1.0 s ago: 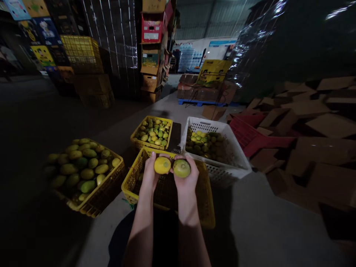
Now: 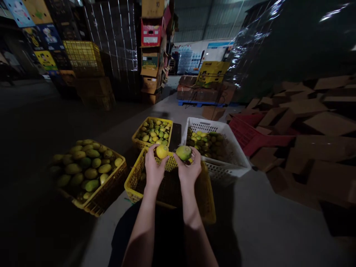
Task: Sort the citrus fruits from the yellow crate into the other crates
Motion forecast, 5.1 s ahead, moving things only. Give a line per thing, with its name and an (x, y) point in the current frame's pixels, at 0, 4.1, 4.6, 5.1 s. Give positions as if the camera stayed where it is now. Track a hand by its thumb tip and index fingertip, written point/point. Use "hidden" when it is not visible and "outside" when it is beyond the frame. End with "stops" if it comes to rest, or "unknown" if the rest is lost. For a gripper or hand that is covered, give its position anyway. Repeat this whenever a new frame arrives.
green lemon with yellowish tip: (184, 153) (206, 143) hidden hidden
nearly empty yellow plastic crate: (170, 186) hidden (169, 182) (177, 189)

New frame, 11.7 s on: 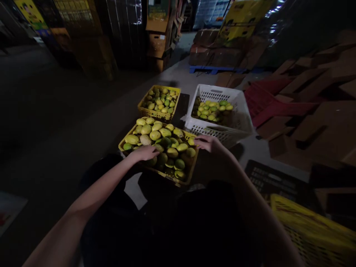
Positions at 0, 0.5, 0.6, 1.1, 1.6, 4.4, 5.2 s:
large bumpy yellow-green lemon: hidden (156, 151) (157, 149) (156, 122) (158, 124) (165, 124) (176, 116)
smooth oval yellow lemon: hidden hidden hidden hidden hidden (148, 115) (157, 114)
left hand: (159, 153)/(157, 154) (162, 155)/(162, 146) (161, 156)/(162, 146) (153, 114)/(165, 118) (156, 117)/(165, 117) (154, 115)/(147, 113) (158, 115)/(153, 112)
right hand: (194, 141)/(192, 141) (187, 151)/(187, 148) (195, 148)/(195, 146) (197, 156)/(198, 156) (188, 155)/(188, 148) (158, 130)/(167, 117) (171, 123)/(180, 114)

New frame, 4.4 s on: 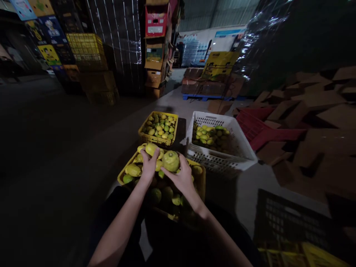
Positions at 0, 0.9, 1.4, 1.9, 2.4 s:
large bumpy yellow-green lemon: (171, 161) (182, 155) (176, 158) (188, 188) outside
smooth oval yellow lemon: (152, 150) (162, 151) (158, 153) (155, 161) (128, 173)
left hand: (158, 150)/(151, 146) (163, 152)/(158, 148) (153, 147)/(163, 150) (152, 153)/(159, 157) (127, 166)/(137, 168)
right hand: (163, 167)/(172, 153) (177, 162)/(186, 151) (185, 156)/(176, 153) (192, 175)/(182, 180) outside/(201, 253)

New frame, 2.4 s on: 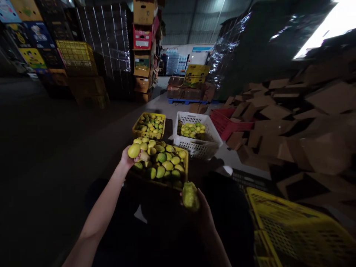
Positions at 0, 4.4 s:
left hand: (133, 146)/(141, 146) (144, 173)/(146, 168)
right hand: (194, 190)/(187, 188) (200, 136)/(195, 137)

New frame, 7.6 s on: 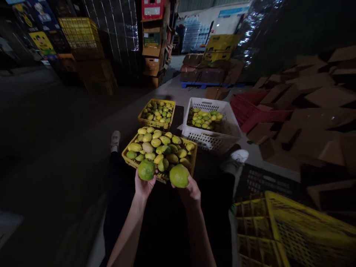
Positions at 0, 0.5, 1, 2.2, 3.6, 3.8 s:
round green lemon: (146, 170) hidden (144, 160) (152, 157) hidden hidden
left hand: (143, 166)/(149, 162) (147, 162)/(153, 162) (147, 160)/(153, 156) (147, 161)/(159, 161) (161, 175)/(151, 160) (160, 175)/(150, 160)
right hand: (188, 174)/(180, 169) (179, 177)/(173, 166) (181, 170)/(175, 165) (184, 166)/(169, 171) (172, 177)/(187, 165) (171, 178)/(186, 166)

